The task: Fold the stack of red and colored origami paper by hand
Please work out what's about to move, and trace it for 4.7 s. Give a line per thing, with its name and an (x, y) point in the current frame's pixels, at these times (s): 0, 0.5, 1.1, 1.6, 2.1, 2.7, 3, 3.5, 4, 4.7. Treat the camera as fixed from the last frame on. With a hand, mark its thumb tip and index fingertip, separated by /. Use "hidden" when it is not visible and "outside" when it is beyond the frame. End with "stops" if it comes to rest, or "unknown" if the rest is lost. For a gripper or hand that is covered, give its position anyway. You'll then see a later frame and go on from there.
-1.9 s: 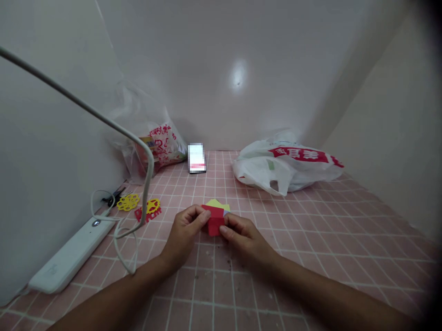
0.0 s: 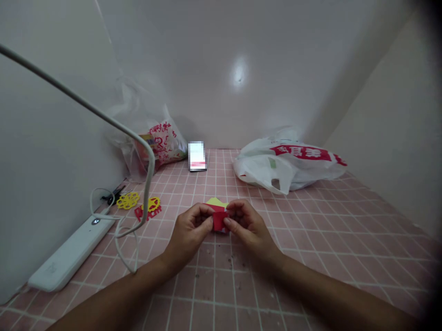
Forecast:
folded red origami paper: (219, 221) (218, 223) (219, 225) (221, 228) (222, 231) (222, 229) (222, 226) (221, 223) (223, 227) (221, 229)
left hand: (215, 219)/(216, 217) (217, 220)/(218, 221) (215, 219)/(217, 224) (218, 224)/(219, 229) (219, 225)/(220, 231) (220, 225)/(221, 228) (220, 224)/(221, 219) (218, 220)/(216, 218) (219, 221)/(220, 224) (219, 222)/(221, 227)
right hand: (225, 219)/(227, 212) (223, 222)/(225, 223) (223, 223)/(221, 225) (225, 225)/(225, 229) (225, 225)/(227, 232) (224, 222)/(225, 227) (225, 220)/(226, 227) (225, 219)/(221, 226) (223, 223)/(221, 229) (224, 223)/(223, 231)

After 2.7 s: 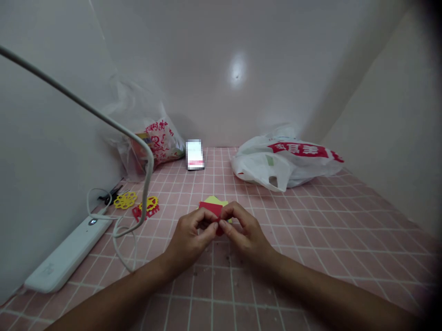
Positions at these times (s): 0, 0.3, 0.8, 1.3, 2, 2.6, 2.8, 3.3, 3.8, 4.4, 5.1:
left hand: (217, 223)/(219, 226) (217, 222)/(218, 217) (215, 218)/(214, 217) (216, 219)/(218, 222) (216, 221)/(218, 225) (216, 221)/(218, 224) (216, 222)/(219, 225) (216, 225)/(217, 229) (219, 223)/(213, 227) (221, 226)/(219, 227) (215, 217)/(212, 225)

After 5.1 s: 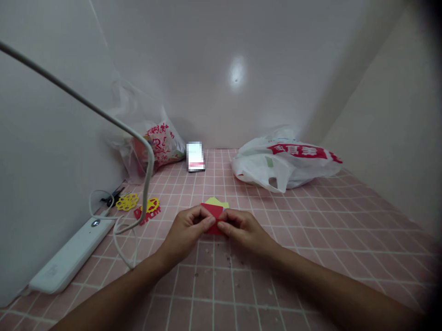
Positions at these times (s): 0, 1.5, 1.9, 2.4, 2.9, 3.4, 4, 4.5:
folded red origami paper: (215, 226) (216, 217) (216, 217) (217, 222) stops
left hand: (216, 218)/(212, 226) (219, 223)/(214, 213) (218, 222)/(216, 212) (215, 221)/(216, 219) (216, 222)/(215, 220) (215, 220)/(216, 219) (216, 219)/(214, 219) (215, 219)/(211, 217)
right hand: (219, 223)/(225, 233) (223, 219)/(223, 219) (222, 220)/(223, 219) (222, 220)/(222, 217) (222, 221)/(221, 220) (223, 220)/(223, 223) (223, 223)/(222, 226) (222, 219)/(223, 218)

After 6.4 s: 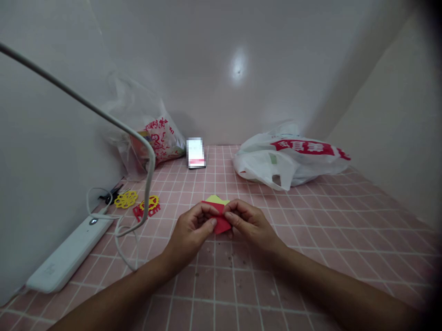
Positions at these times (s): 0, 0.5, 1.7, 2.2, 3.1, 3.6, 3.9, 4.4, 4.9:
right hand: (224, 212)/(226, 217) (223, 219)/(223, 217) (225, 217)/(226, 218) (223, 223)/(225, 222) (224, 225)/(225, 225) (224, 225)/(224, 226) (224, 224)/(226, 224) (224, 217)/(224, 216) (222, 218)/(229, 230)

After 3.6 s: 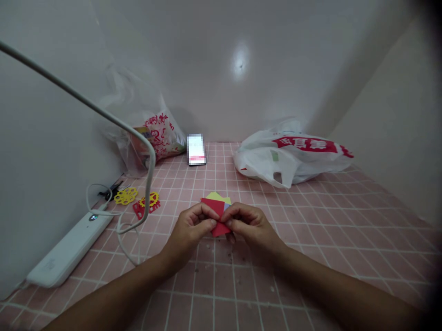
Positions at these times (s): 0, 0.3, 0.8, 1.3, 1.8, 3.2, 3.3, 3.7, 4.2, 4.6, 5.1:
folded red origami paper: (220, 227) (220, 226) (220, 222) (220, 223) (219, 217) (219, 225) (219, 226) (220, 226) (220, 227) (221, 227) (221, 223)
left hand: (217, 223)/(216, 220) (218, 219)/(217, 220) (218, 218)/(215, 212) (217, 215)/(215, 211) (219, 216)/(214, 207) (218, 221)/(217, 217) stops
right hand: (224, 222)/(224, 223) (224, 221)/(226, 221) (224, 214)/(224, 213) (222, 215)/(229, 227) (222, 218)/(226, 224) (222, 222)/(224, 219) (221, 223)/(225, 220) (223, 222)/(225, 220) (221, 224)/(225, 221) (224, 223)/(226, 222) (226, 216)/(226, 213)

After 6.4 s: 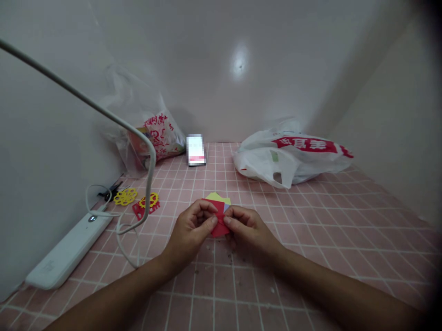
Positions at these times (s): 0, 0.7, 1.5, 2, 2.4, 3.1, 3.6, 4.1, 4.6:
folded red origami paper: (220, 226) (222, 213) (221, 217) stops
right hand: (222, 218)/(229, 227) (228, 207)/(229, 214) (222, 217)/(226, 216) (222, 218)/(225, 212) (223, 219)/(226, 214) (224, 215)/(226, 208) stops

